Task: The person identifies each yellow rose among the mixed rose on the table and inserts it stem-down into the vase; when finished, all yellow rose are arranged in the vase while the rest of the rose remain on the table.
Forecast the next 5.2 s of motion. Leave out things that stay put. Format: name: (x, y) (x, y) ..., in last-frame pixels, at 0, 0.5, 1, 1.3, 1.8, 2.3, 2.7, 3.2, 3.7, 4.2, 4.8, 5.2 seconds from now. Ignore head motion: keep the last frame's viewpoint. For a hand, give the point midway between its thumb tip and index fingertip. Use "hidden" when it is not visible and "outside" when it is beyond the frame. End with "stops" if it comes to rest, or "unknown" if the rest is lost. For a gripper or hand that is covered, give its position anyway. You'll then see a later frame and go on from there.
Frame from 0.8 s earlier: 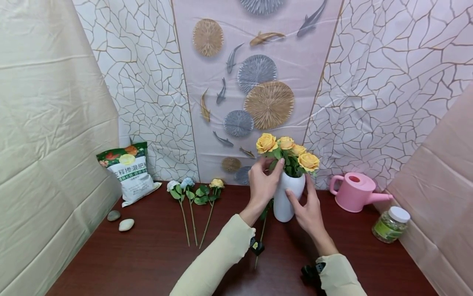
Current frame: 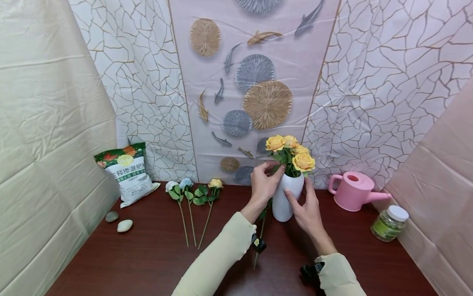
yellow rose: (214, 192) (214, 192) (214, 192) (214, 192) (214, 192) (214, 192) (215, 193) (215, 193) (219, 190) (221, 174) (222, 164) (218, 158)
left hand: (288, 164) (279, 169) (243, 186) (221, 191) (216, 204) (215, 210) (217, 212) (217, 213) (220, 211) (223, 201) (228, 194) (230, 186)

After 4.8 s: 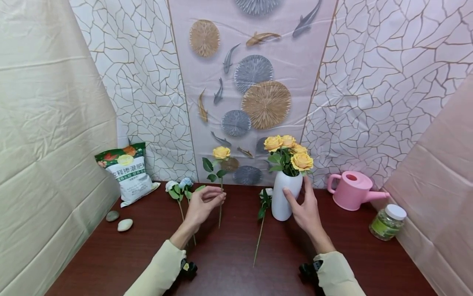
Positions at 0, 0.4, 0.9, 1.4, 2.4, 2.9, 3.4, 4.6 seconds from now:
yellow rose: (221, 163) (218, 156) (223, 132) (233, 118) (260, 139) (265, 142) (266, 148) (286, 157)
left hand: (228, 193) (230, 185) (244, 163) (261, 148) (281, 160) (283, 162) (283, 166) (292, 168)

